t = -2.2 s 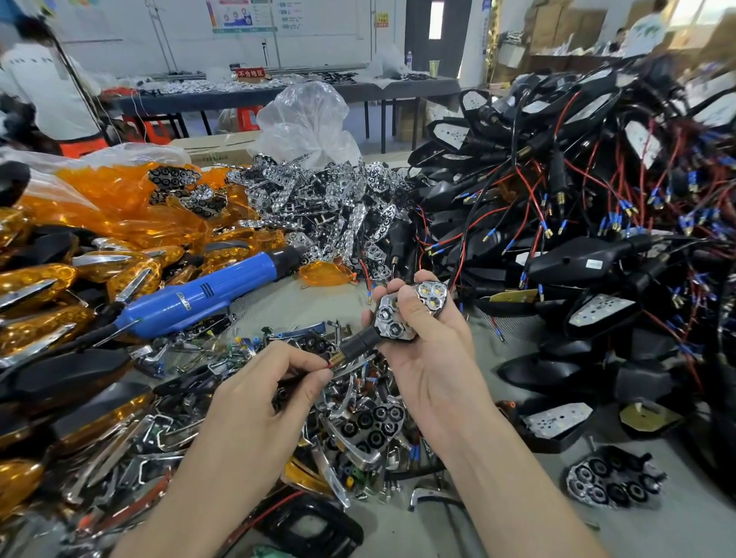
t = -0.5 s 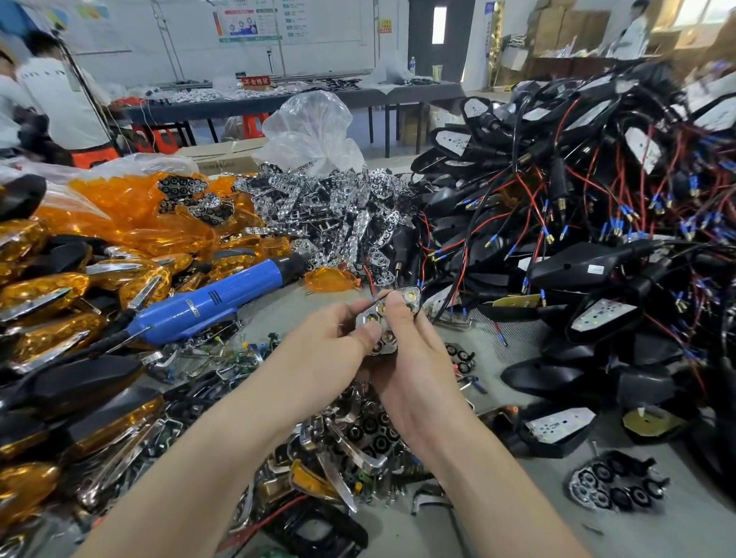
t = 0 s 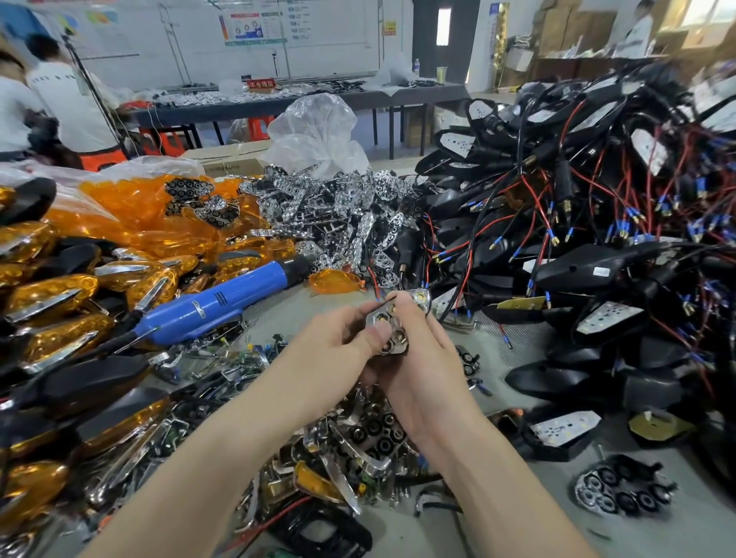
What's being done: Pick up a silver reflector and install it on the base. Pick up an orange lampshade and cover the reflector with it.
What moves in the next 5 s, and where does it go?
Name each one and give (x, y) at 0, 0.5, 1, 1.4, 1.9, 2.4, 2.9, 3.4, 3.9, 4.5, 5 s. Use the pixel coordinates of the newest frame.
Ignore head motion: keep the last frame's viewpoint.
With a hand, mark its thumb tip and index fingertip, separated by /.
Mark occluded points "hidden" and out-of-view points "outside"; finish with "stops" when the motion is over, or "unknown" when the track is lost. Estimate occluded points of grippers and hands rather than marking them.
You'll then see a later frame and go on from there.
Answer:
black lamp base with cable: (392, 328) (394, 327) (401, 335) (393, 329) (423, 330) (411, 339) (404, 334) (415, 339) (432, 333) (386, 306) (396, 291)
silver reflector: (393, 321) (391, 322) (396, 331) (390, 327) (418, 327) (406, 334) (405, 328) (415, 333) (444, 320) (394, 292) (402, 278)
left hand: (389, 319)/(400, 300) (380, 314)/(404, 301) (386, 326)/(410, 305) (395, 318)/(410, 285) (416, 354)/(425, 300) (393, 313)/(427, 303) (424, 346)/(425, 299) (409, 350)/(434, 297) (380, 462)/(390, 394) (338, 460)/(336, 413) (280, 276)/(297, 277)
right hand: (389, 297)/(370, 303) (415, 290)/(381, 284) (411, 305)/(391, 309) (413, 282)/(382, 290) (431, 296)/(406, 312) (426, 291)/(398, 310) (434, 285)/(400, 301) (450, 286)/(415, 288) (464, 283)/(451, 292) (399, 264)/(395, 261) (402, 253)/(398, 258)

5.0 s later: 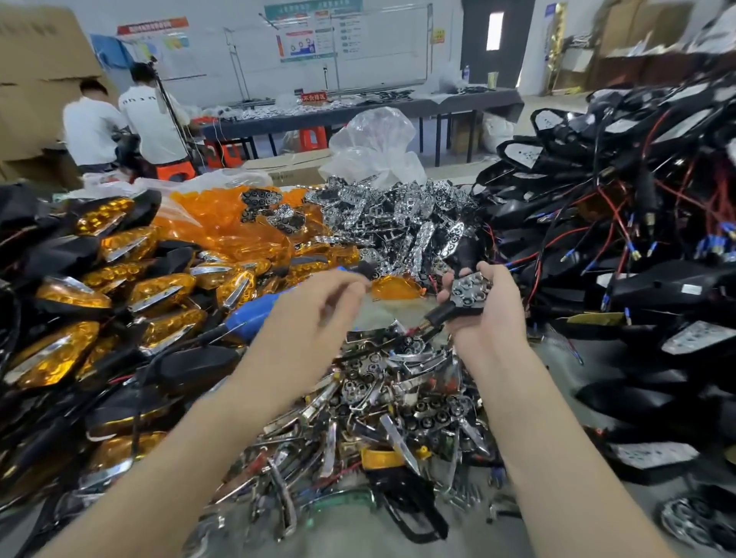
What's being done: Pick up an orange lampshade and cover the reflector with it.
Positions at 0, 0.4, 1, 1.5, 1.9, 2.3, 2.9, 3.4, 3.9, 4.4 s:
black lamp base with cable: (462, 303) (462, 306) (446, 330) (444, 343) (437, 345) (420, 340) (427, 335) (421, 335) (411, 340) (408, 326)
silver reflector: (469, 290) (469, 295) (453, 316) (448, 327) (438, 326) (429, 322) (421, 321) (415, 324) (405, 334) (402, 322)
orange lampshade: (396, 288) (407, 292) (300, 313) (304, 333) (318, 338) (296, 325) (348, 350) (351, 351) (360, 356) (384, 345)
left hand: (363, 285)/(376, 286) (396, 295)/(396, 286) (322, 305)/(326, 315) (332, 338)/(318, 311) (345, 342)/(316, 309) (320, 336)/(312, 312) (373, 362)/(356, 313) (376, 366)/(360, 318) (394, 383)/(366, 322) (405, 375)/(387, 312)
right hand: (469, 265)/(466, 270) (471, 271)/(470, 267) (451, 286)/(449, 275) (446, 310)/(441, 306) (431, 324)/(434, 298) (411, 328)/(419, 279) (447, 297)/(415, 273) (436, 303)/(405, 275) (422, 319)/(396, 285) (408, 323)/(385, 293)

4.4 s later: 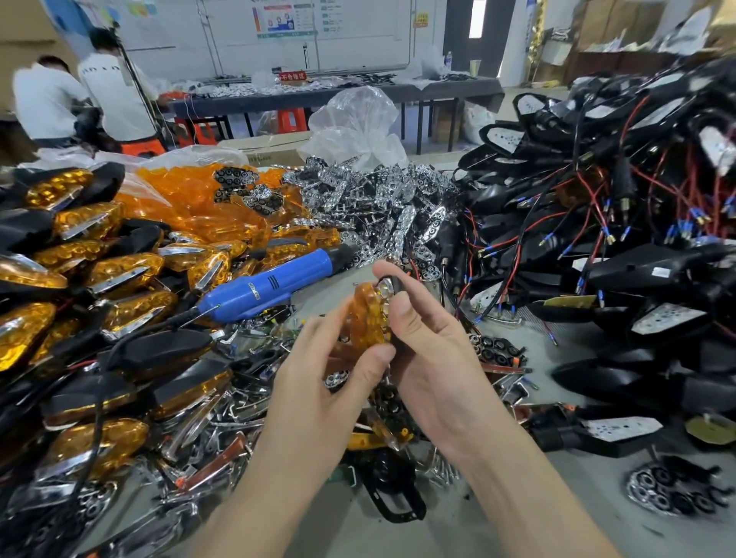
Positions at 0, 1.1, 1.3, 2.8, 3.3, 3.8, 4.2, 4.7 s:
black lamp base with cable: (391, 301) (391, 302) (373, 295) (397, 337) (426, 347) (428, 341) (439, 358) (433, 348)
orange lampshade: (367, 320) (389, 310) (373, 314) (392, 319) (426, 329) (429, 321) (438, 341) (430, 330)
left hand: (388, 351)/(370, 288) (385, 332)/(403, 287) (381, 326)/(373, 276) (415, 359)/(401, 298) (421, 366)/(423, 317) (422, 358)/(424, 307) (446, 374)/(435, 318) (440, 365)/(422, 317)
right hand: (391, 298)/(367, 268) (400, 288)/(378, 279) (397, 293)/(369, 269) (430, 256)/(405, 298) (445, 281)/(448, 319) (448, 279)/(448, 309) (471, 280)/(490, 324) (467, 272)/(468, 304)

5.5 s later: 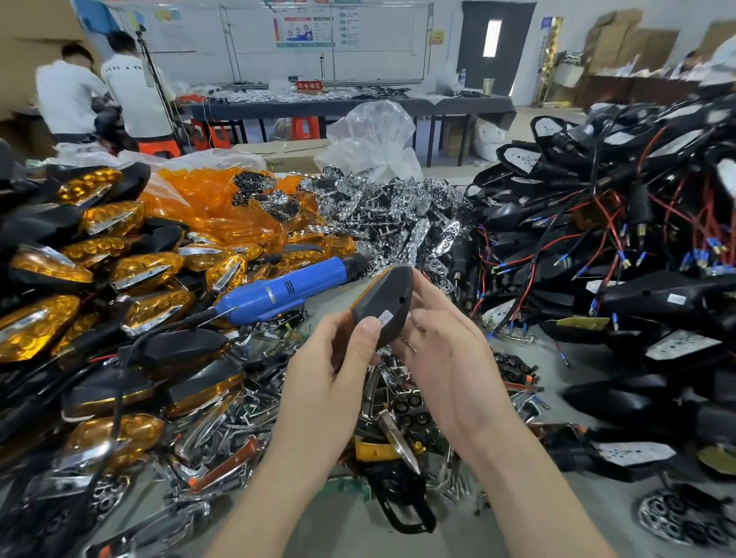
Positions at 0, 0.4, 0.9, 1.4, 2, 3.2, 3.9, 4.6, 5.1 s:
black lamp base with cable: (386, 306) (403, 316) (429, 348) (481, 336) (457, 341) (434, 347) (421, 352) (420, 351) (424, 357)
orange lampshade: (366, 297) (392, 304) (430, 327) (496, 319) (467, 323) (450, 327) (419, 332) (420, 334) (426, 341)
chrome trim strip: hidden hidden hidden hidden (412, 369) (393, 326) (402, 320) (402, 334) (415, 335)
left hand: (371, 322)/(381, 314) (406, 341)/(391, 320) (425, 367)/(403, 318) (470, 459)/(457, 431) (413, 389)/(416, 386) (395, 347)/(404, 317) (389, 342)/(399, 299) (394, 347)/(402, 309) (402, 347)/(410, 335)
right hand: (402, 315)/(393, 272) (423, 288)/(390, 281) (437, 304)/(425, 291) (493, 291)/(505, 284) (461, 291)/(468, 286) (486, 283)/(447, 296) (443, 285)/(404, 300) (402, 300)/(401, 308) (415, 304)/(407, 313)

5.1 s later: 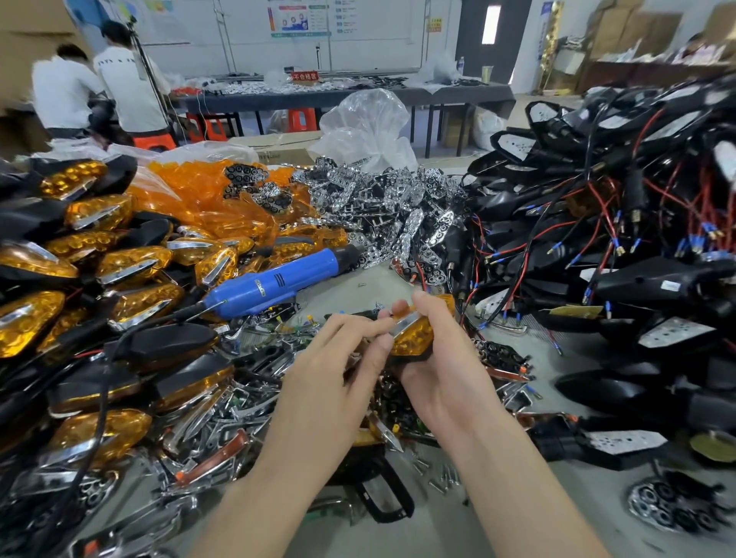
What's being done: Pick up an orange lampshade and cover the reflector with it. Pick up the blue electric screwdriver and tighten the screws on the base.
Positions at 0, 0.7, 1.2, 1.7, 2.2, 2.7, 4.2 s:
black lamp base with cable: (414, 346) (410, 348) (396, 301) (488, 309) (477, 305) (449, 302) (377, 326)
orange lampshade: (416, 330) (413, 332) (384, 280) hidden hidden hidden (413, 303)
left hand: (390, 337)/(399, 324) (388, 335)/(396, 328) (374, 329)/(378, 298) (476, 473)/(454, 457) (463, 474)/(448, 476) (421, 375)/(425, 370) (356, 318)/(365, 313)
right hand: (405, 292)/(397, 302) (399, 297)/(395, 303) (404, 278)/(378, 275) (497, 265)/(479, 277) (503, 263)/(476, 279) (473, 269)/(444, 274) (374, 297)/(363, 294)

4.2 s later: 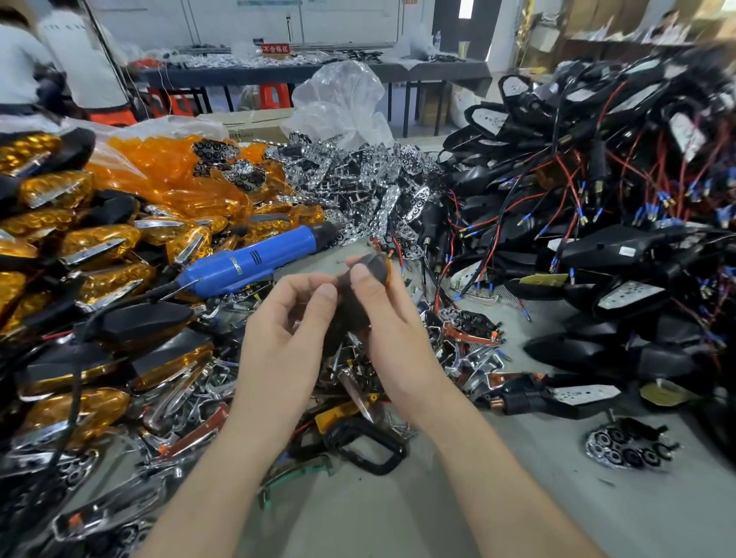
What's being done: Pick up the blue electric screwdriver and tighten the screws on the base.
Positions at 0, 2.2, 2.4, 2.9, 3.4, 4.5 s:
black lamp base with cable: (354, 295) (389, 293) (384, 292) (378, 299) (379, 300) (381, 292)
orange lampshade: (388, 272) hidden hidden (415, 261) (418, 262) hidden
blue electric screwdriver: (253, 261) (176, 153) (197, 179) (207, 181) (214, 201) (219, 208)
left hand: (334, 288)/(342, 282) (217, 130)/(220, 145) (228, 145)/(231, 161) (244, 146)/(241, 162) (253, 169)/(248, 184) (244, 172)/(243, 189)
right hand: (351, 267)/(340, 264) (397, 241)/(384, 261) (391, 237)/(380, 262) (387, 237)/(374, 265) (393, 241)/(380, 267) (405, 241)/(375, 266)

